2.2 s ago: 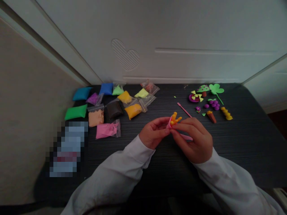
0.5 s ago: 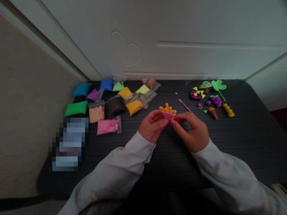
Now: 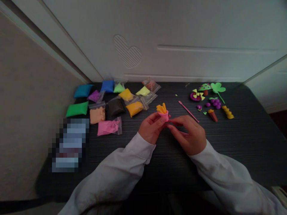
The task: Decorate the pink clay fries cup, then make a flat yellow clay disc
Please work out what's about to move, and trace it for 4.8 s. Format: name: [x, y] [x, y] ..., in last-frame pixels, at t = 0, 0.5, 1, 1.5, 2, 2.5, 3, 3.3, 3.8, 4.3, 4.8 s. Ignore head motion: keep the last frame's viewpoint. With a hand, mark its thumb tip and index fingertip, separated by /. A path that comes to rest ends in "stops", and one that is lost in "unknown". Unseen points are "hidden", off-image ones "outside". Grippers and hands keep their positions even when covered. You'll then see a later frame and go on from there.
pink clay cup with yellow fries: [163, 113] [166, 115] [165, 119] [164, 119] [163, 116] [170, 116] [171, 117] [171, 118] [170, 116] stops
left hand: [166, 119]/[166, 113] [167, 122]/[168, 114] [171, 128]/[169, 116] [171, 129]/[168, 116] [169, 124]/[166, 111] [171, 126]/[171, 114] [168, 125]/[170, 114] [165, 121]/[169, 114] [165, 120]/[165, 114] [169, 123]/[166, 113] [167, 120]/[166, 113]
right hand: [172, 129]/[170, 122] [171, 129]/[172, 117] [170, 130]/[171, 121] [170, 131]/[171, 121] [177, 125]/[176, 117] [178, 122]/[176, 115] [177, 123]/[178, 117] [177, 126]/[177, 118] [177, 123]/[176, 117] [176, 122]/[176, 117] [174, 123]/[175, 117]

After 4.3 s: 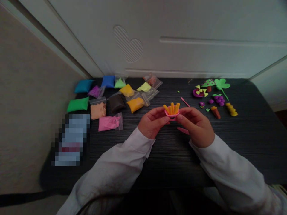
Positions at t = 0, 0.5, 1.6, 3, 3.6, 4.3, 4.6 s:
pink clay cup with yellow fries: [172, 112] [171, 111] [178, 105] [235, 112] [231, 117] [243, 114] [249, 99]
left hand: [170, 119]/[168, 109] [169, 116]/[167, 108] [164, 113]/[166, 108] [157, 111]/[163, 108] stops
right hand: [178, 118]/[178, 113] [176, 119]/[177, 112] [180, 117]/[184, 108] [232, 119]/[233, 118] [229, 124]/[230, 124] [240, 122]/[242, 119] [245, 107]/[247, 106]

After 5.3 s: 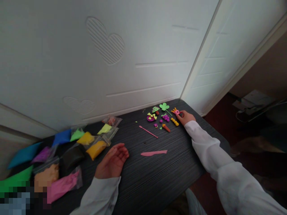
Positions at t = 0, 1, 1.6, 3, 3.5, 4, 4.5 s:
left hand: [117, 149]/[122, 145] [122, 150]/[125, 146] [122, 151]/[126, 148] [141, 161]/[144, 152] [136, 158]/[138, 149] [129, 157]/[131, 148] [80, 152]/[71, 150]
right hand: [176, 115]/[179, 115] [146, 145]/[144, 144] [151, 138]/[151, 138] [143, 141]/[142, 141] [142, 142]/[144, 145] [145, 141]/[147, 140] [145, 144]/[146, 139]

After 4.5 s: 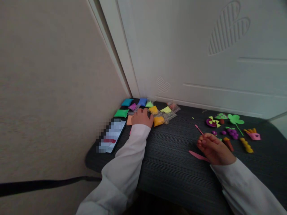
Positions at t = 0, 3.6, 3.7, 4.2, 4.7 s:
zip bag of black clay: hidden [180, 132] [179, 132] [180, 134] [180, 139]
left hand: [152, 115]/[147, 110] [179, 142]/[180, 146] [179, 142]/[179, 145] [179, 143]/[178, 144] [182, 147]/[184, 133]
right hand: [204, 141]/[205, 138] [188, 155]/[187, 150] [184, 146]/[182, 142] [188, 142]/[188, 141] [191, 142]/[187, 138]

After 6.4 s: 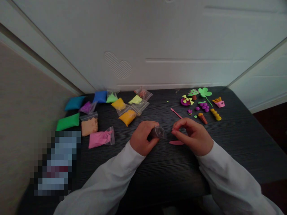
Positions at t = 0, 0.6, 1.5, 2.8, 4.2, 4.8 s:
zip bag of black clay: [157, 133] [159, 134] [154, 133] [153, 138] [158, 136] [164, 140]
left hand: [158, 136]/[160, 126] [165, 143]/[165, 128] [157, 134]/[158, 126] [162, 137]/[160, 131] [162, 138]/[158, 130] [163, 140]/[165, 126]
right hand: [173, 133]/[174, 131] [171, 135]/[167, 132] [168, 146]/[161, 135] [162, 147]/[153, 138] [170, 140]/[164, 136] [168, 135]/[166, 132]

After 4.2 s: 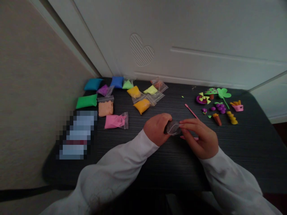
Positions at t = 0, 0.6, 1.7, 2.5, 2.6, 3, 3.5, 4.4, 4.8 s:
zip bag of black clay: [172, 128] [176, 132] [174, 123] [173, 124] [173, 124] [171, 121] [171, 123] [172, 126] [174, 127]
left hand: [174, 130]/[173, 121] [175, 132]/[179, 120] [178, 132]/[179, 113] [177, 132]/[178, 113] [177, 132]/[177, 114] [175, 128]/[173, 113] [174, 129]/[174, 114] [178, 134]/[176, 121] [174, 131]/[174, 122]
right hand: [184, 133]/[179, 128] [182, 128]/[180, 125] [186, 134]/[183, 122] [182, 132]/[178, 118] [181, 132]/[176, 118] [181, 130]/[175, 120] [184, 126]/[180, 120] [183, 129]/[180, 123] [185, 128]/[182, 127]

